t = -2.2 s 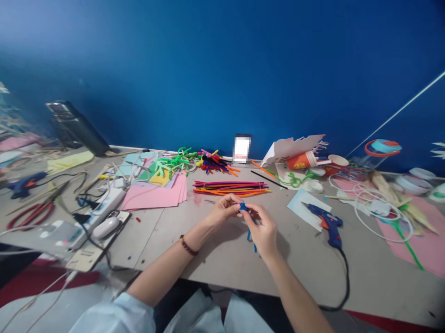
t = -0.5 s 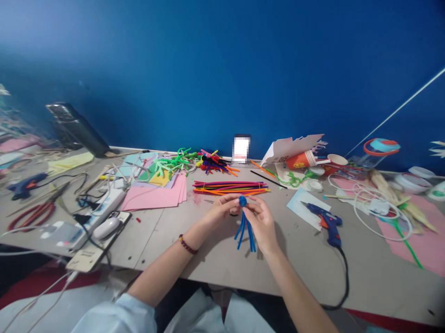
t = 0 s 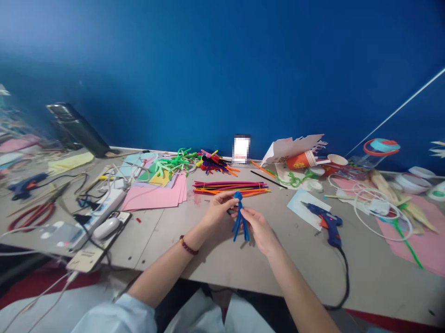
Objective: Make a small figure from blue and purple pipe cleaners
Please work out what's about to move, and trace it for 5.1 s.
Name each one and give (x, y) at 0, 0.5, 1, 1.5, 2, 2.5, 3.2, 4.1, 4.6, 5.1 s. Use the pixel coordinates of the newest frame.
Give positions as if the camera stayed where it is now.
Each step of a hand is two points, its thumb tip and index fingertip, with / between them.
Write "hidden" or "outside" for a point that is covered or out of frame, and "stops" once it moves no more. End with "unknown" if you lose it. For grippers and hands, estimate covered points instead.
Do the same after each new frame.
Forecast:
blue pipe cleaner figure: (240, 212) (241, 211) (247, 217) (247, 218) (245, 216) (239, 212) (235, 202) (225, 197) (236, 200) (247, 200)
left hand: (240, 201)/(239, 194) (240, 202)/(240, 188) (242, 205)/(245, 197) (244, 207)/(248, 201) (244, 206)/(246, 198) (240, 201)/(241, 192) (236, 197)/(238, 201) (230, 191)/(227, 196) (236, 200)/(236, 203) (242, 202)/(245, 203)
right hand: (241, 209)/(236, 210) (242, 209)/(237, 209) (245, 206)/(240, 211) (246, 207)/(241, 213) (246, 208)/(241, 208) (240, 210)/(236, 210) (236, 211)/(237, 222) (257, 192)/(253, 193) (256, 188)/(251, 188) (256, 179)/(252, 181)

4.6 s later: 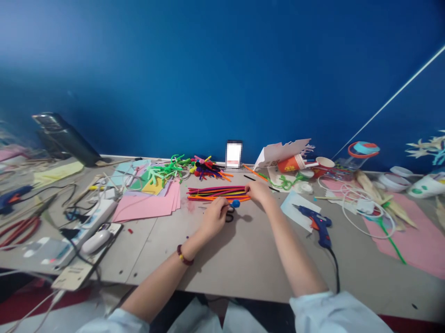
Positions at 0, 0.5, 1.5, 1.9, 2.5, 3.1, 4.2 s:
blue pipe cleaner figure: (230, 206) (240, 205) (217, 189) (213, 190) (213, 191) (212, 192) (217, 195)
long purple pipe cleaner: hidden (227, 187) (221, 171) (212, 186) (230, 183) (228, 187) (243, 189)
left hand: (229, 206)/(230, 209) (235, 207)/(239, 208) (219, 188)/(221, 192) (215, 186)/(215, 189) (217, 184)/(214, 185) (213, 184)/(214, 189) (219, 186)/(219, 191)
right hand: (250, 192)/(245, 193) (249, 184)/(245, 186) (244, 176)/(244, 177) (245, 189)/(242, 190) (260, 187)/(258, 187) (258, 187)/(256, 188) (225, 188)/(220, 188)

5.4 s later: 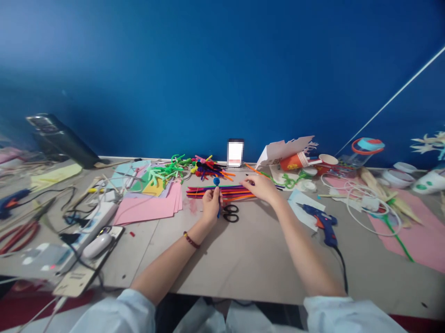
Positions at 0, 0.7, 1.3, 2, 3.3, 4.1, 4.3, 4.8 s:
blue pipe cleaner figure: (218, 193) (220, 192) (203, 195) (210, 200) (220, 203) (220, 204) (219, 203) (216, 203)
long purple pipe cleaner: (240, 185) (248, 192) (227, 183) (238, 188) (248, 198) (245, 196) (246, 197) (261, 199)
black-handled scissors: (227, 213) (227, 213) (233, 208) (231, 219) (234, 212) (234, 213) (234, 212) (241, 209)
left hand: (220, 186)/(220, 195) (221, 186)/(222, 195) (203, 185)/(206, 192) (209, 190)/(210, 199) (220, 197)/(222, 206) (220, 199)/(222, 207) (220, 198)/(222, 206) (216, 195)/(219, 204)
right hand: (241, 183)/(243, 185) (233, 217)/(229, 210) (239, 214)/(238, 210) (225, 220)/(230, 224) (230, 211)/(231, 222) (229, 212)/(232, 224) (228, 212)/(232, 225) (235, 208)/(235, 219)

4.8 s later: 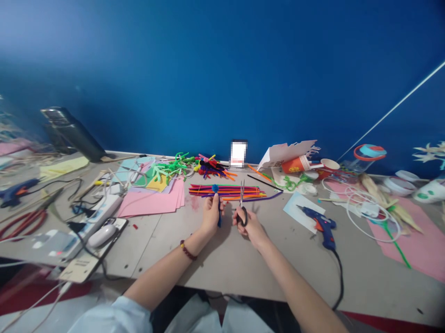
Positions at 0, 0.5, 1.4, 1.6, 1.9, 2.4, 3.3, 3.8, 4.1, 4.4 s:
blue pipe cleaner figure: (218, 201) (217, 200) (217, 201) (218, 201) (219, 203) (225, 207) (231, 212) (234, 211) (238, 208) (236, 205)
short purple pipe cleaner piece: (211, 196) (211, 195) (213, 194) (213, 194) (218, 196) (227, 199) (235, 206) (238, 209) (238, 209) (235, 205)
black-handled scissors: (242, 207) (241, 211) (234, 219) (233, 221) stops
left hand: (219, 192)/(220, 201) (219, 192)/(219, 202) (219, 191)/(219, 199) (220, 192)/(219, 199) (223, 193)/(222, 200) (231, 198)/(229, 205) (238, 206)/(234, 214) (239, 209)/(237, 214) (241, 209)/(238, 212) (237, 205)/(234, 211)
right hand: (236, 206)/(235, 217) (238, 214)/(241, 216) (236, 225)/(240, 222) (237, 225)/(238, 223) (235, 220)/(235, 220) (239, 207)/(239, 202) (240, 207)/(238, 206) (239, 207)/(239, 209) (239, 207)/(239, 209) (242, 208)/(239, 204)

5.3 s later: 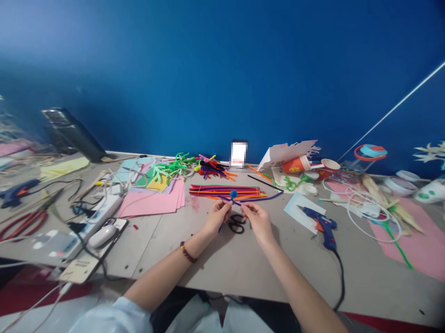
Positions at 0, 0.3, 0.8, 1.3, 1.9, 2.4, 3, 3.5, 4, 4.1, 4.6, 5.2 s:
short purple pipe cleaner piece: (232, 202) (229, 200) (223, 197) (232, 202) (232, 201) stops
blue glue gun with orange trigger: (322, 222) (322, 222) (322, 222) (322, 222) (322, 222) (322, 222) (322, 222) (322, 222) (323, 224) (323, 224) (336, 231) (330, 225)
light blue paper sheet: (304, 211) (304, 211) (304, 211) (304, 211) (304, 211) (304, 211) (304, 211) (304, 211) (306, 211) (308, 209) (319, 218) (307, 216)
left hand: (234, 201)/(230, 207) (231, 199)/(228, 206) (225, 196)/(223, 205) (234, 202)/(232, 208) (233, 201)/(231, 209) (229, 198)/(227, 206) stops
right hand: (241, 206)/(242, 206) (248, 202)/(247, 202) (248, 203)/(247, 201) (241, 206)/(240, 206) (242, 206)/(240, 205) (252, 200)/(251, 197) (325, 221)/(324, 219) (328, 235)/(335, 242) (327, 237)/(329, 239) (324, 238)/(328, 238) (329, 247)/(330, 239) (332, 251)/(328, 242)

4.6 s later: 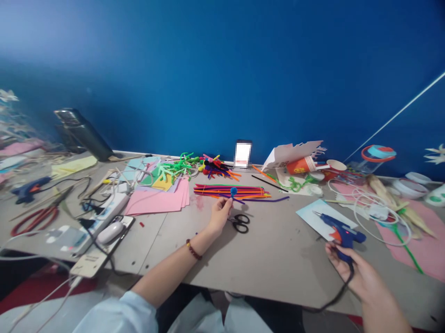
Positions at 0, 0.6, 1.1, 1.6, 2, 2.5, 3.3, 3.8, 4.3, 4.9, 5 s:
blue pipe cleaner figure: (232, 199) (233, 200) (234, 199) (238, 202) (236, 201) (237, 201) (239, 201) (239, 202) (236, 208) stops
blue glue gun with orange trigger: (342, 232) (337, 226) (318, 216) (299, 212) (265, 218) (262, 217) (262, 217) (262, 217) (264, 216) (270, 215) (271, 216)
light blue paper sheet: (325, 219) (314, 216) stops
left hand: (233, 198)/(231, 205) (234, 198)/(231, 205) (236, 199)/(232, 207) (238, 201)/(235, 211) stops
right hand: (335, 249)/(336, 240) (338, 253)/(334, 244) (316, 229)/(307, 228) (294, 219)/(285, 220) (259, 225)/(256, 228) (257, 224)/(257, 236) (257, 223)/(260, 238) (257, 225)/(260, 240) (258, 223)/(258, 236) (263, 222)/(262, 234) (264, 222)/(261, 231)

